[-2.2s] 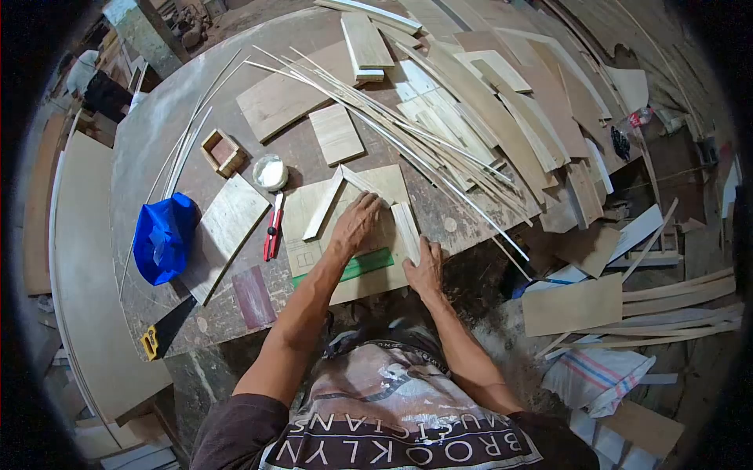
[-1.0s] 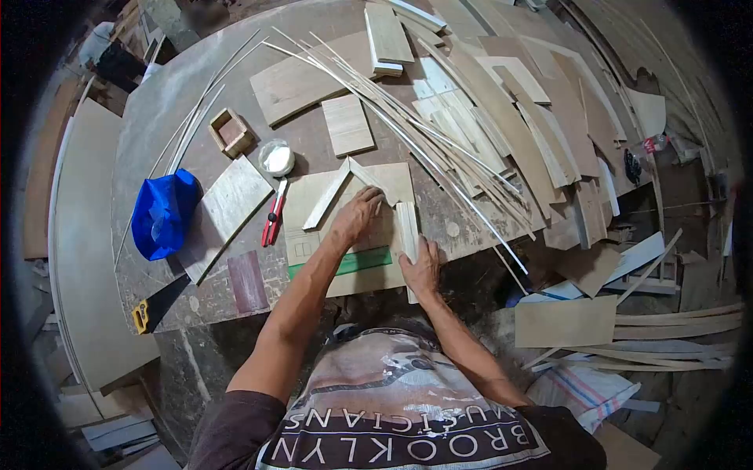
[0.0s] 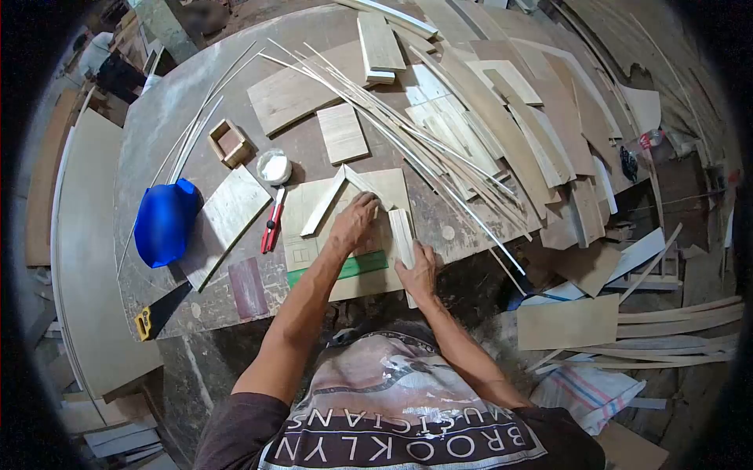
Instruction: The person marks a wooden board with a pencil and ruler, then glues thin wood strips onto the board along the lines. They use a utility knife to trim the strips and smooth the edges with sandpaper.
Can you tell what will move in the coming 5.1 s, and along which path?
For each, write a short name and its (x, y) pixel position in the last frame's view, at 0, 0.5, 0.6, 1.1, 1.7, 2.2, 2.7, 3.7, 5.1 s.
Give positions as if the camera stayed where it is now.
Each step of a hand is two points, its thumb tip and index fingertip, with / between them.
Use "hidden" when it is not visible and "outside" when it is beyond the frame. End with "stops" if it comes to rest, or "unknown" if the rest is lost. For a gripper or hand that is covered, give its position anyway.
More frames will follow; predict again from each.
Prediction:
left hand: (373, 222)/(378, 202) (377, 221)/(378, 203) (382, 222)/(381, 203) (390, 227)/(380, 207) (390, 229)/(379, 204) (378, 215)/(378, 201) (380, 215)/(379, 207) (386, 232)/(377, 204) (386, 231)/(377, 203)
right hand: (399, 262)/(416, 241) (398, 262)/(415, 240) (399, 262)/(415, 240) (397, 264)/(415, 240) (395, 263)/(413, 241) (410, 251)/(421, 233) (427, 184)/(424, 180) (407, 220)/(403, 214) (404, 223)/(404, 216)

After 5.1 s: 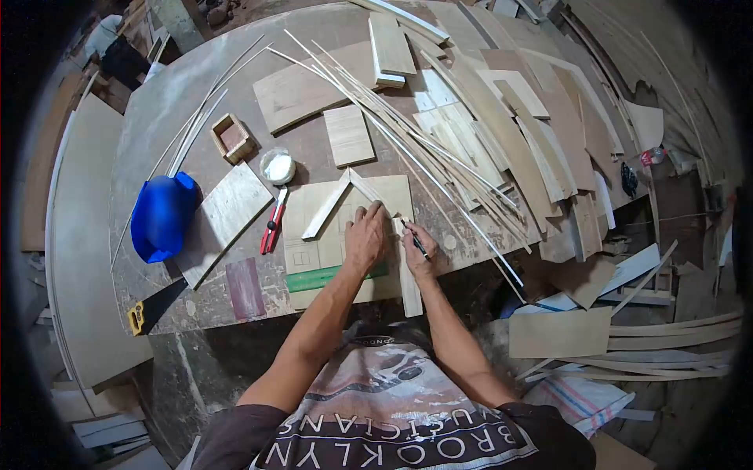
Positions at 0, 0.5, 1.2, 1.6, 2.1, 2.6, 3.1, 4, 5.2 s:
pair of short wood slats: (407, 273) (407, 273) (407, 273) (407, 273) (407, 273) (407, 273) (405, 252) stops
black pencil: (416, 242) (418, 242) (415, 234) (414, 235) (407, 238) (417, 241) (410, 255) stops
right hand: (407, 231)/(408, 224) (407, 231)/(407, 225) (403, 225)/(404, 217) (403, 225)/(404, 217) (398, 228)/(398, 219) (409, 230)/(412, 220) (398, 256)/(413, 231) stops

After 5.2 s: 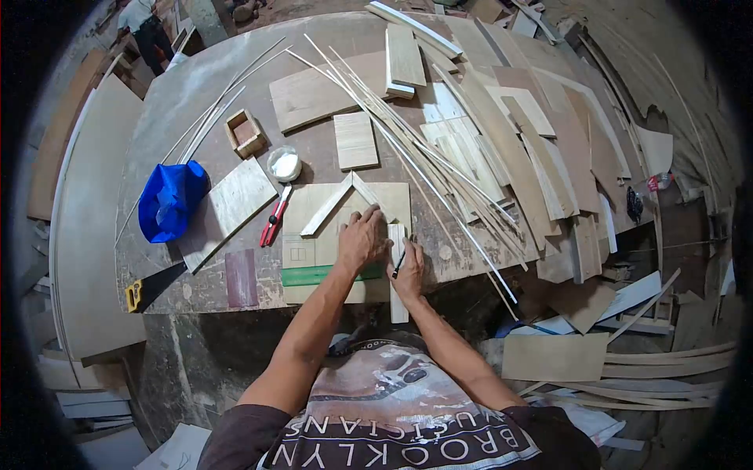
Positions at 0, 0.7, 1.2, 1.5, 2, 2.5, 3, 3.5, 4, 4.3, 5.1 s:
pair of short wood slats: (397, 261) (397, 261) (397, 263) (398, 274) (398, 274) (398, 274) (398, 274) (398, 274) (398, 263) (398, 260) (311, 272)
black pencil: (399, 262) (399, 262) (399, 263) (426, 254) (417, 233) (411, 237) (411, 238) (411, 237) (405, 269) (399, 273) (336, 282)
left hand: (386, 244)/(379, 215) (387, 246)/(380, 216) (387, 245)/(379, 216) (387, 245)/(378, 214) (387, 245)/(378, 213) (385, 243)/(377, 213) (384, 243)/(378, 215) (384, 243)/(377, 214) (384, 241)/(377, 213) (387, 240)/(379, 211) (294, 299)/(297, 285)
right hand: (391, 263)/(406, 238) (392, 264)/(406, 239) (391, 262)/(406, 238) (416, 237)/(417, 231) (400, 225)/(399, 223) (398, 227)/(400, 221) (399, 229)/(401, 223) (399, 226)/(401, 221) (391, 263)/(407, 245) (391, 271)/(404, 249) (341, 288)/(331, 272)

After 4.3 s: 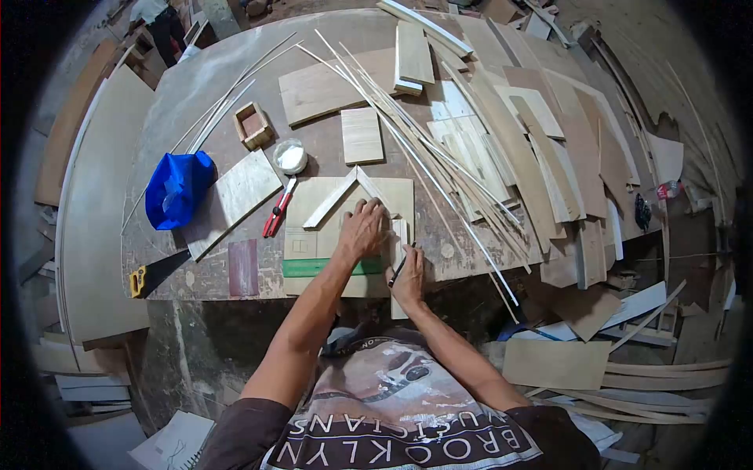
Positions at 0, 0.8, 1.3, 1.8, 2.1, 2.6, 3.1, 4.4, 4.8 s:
pair of short wood slats: (399, 256) (315, 262) (304, 242) (307, 235) (306, 232) (313, 233) (350, 256) (410, 230) (441, 222)
black pencil: (399, 269) (335, 275) (328, 253) (344, 249) (348, 246) (352, 246) (374, 272) (434, 257) (440, 251)
green ruler: (324, 268) (324, 268) (324, 268) (324, 268) (324, 268) (324, 268) (324, 268) (324, 268) (333, 284)
left hand: (389, 235)/(382, 206) (293, 291)/(297, 276) (270, 248)/(274, 232) (266, 243)/(270, 224) (267, 235)/(269, 224) (269, 236)/(271, 227) (317, 262)/(318, 249) (294, 272)/(290, 262) (297, 296)/(298, 273)
right hand: (391, 267)/(406, 245) (340, 281)/(331, 265) (326, 256)/(323, 241) (336, 247)/(337, 233) (337, 239)/(337, 229) (349, 242)/(343, 228) (376, 266)/(369, 255) (438, 247)/(436, 231) (442, 246)/(455, 228)

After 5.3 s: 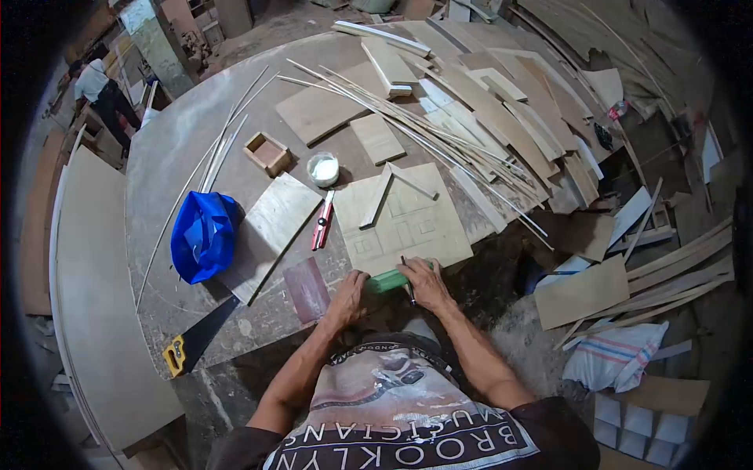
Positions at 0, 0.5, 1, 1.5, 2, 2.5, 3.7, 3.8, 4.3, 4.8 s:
black pencil: (408, 282) (488, 228) (448, 204) (424, 183) (414, 169) (490, 218) (472, 175) (461, 176) (445, 164) (428, 152)
green ruler: (387, 281) (471, 195) (470, 178) stops
V-shaped wooden frame: (391, 174) (391, 174) (390, 172) (387, 152) (380, 141) (383, 138) (383, 138) (383, 138) (383, 138) (374, 135)
left hand: (366, 309)/(368, 276) (362, 248)/(352, 239) (368, 211)/(361, 202) (372, 189)/(369, 176) (368, 174)/(364, 161) (380, 269)/(356, 255) (393, 278)/(371, 268) (395, 276)/(375, 270) (384, 241)/(372, 234) (360, 179)/(360, 160)
right hand: (406, 290)/(400, 265) (484, 222)/(493, 205) (444, 196)/(445, 181) (425, 171)/(421, 162) (415, 157)/(411, 148) (485, 210)/(490, 192) (489, 177)/(490, 179) (479, 183)/(485, 185) (419, 148)/(421, 136) (403, 144)/(390, 136)

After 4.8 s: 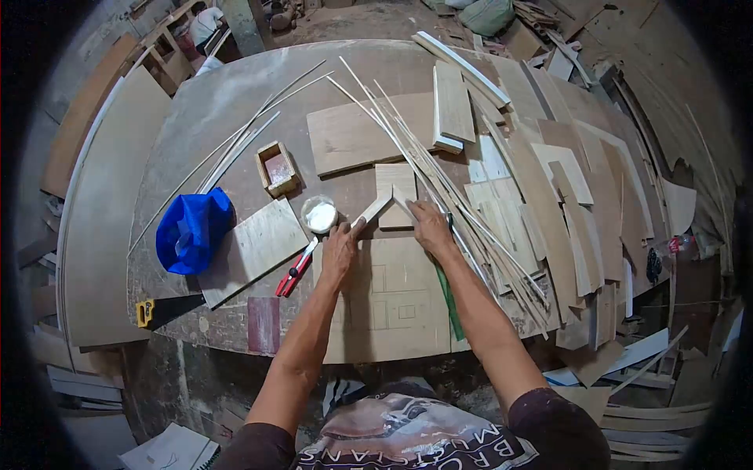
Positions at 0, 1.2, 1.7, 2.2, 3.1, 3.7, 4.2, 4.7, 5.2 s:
flat white strip: hidden hidden hidden (524, 293) (434, 324) (411, 325) (407, 288) (439, 288) (439, 288)
left hand: (353, 241)/(362, 220) (353, 352)/(338, 324) (352, 347)/(337, 322) (368, 330)/(360, 310) (354, 338)/(348, 320) (327, 328)/(324, 318) (322, 310)/(317, 297) (352, 308)/(346, 297) (382, 301)/(374, 288)
right hand: (419, 219)/(409, 203) (471, 287)/(479, 273) (513, 258)/(513, 252) (495, 277)/(487, 268) (410, 307)/(419, 292) (391, 332)/(390, 325) (391, 301)/(384, 294) (510, 258)/(511, 253) (525, 257)/(525, 250)

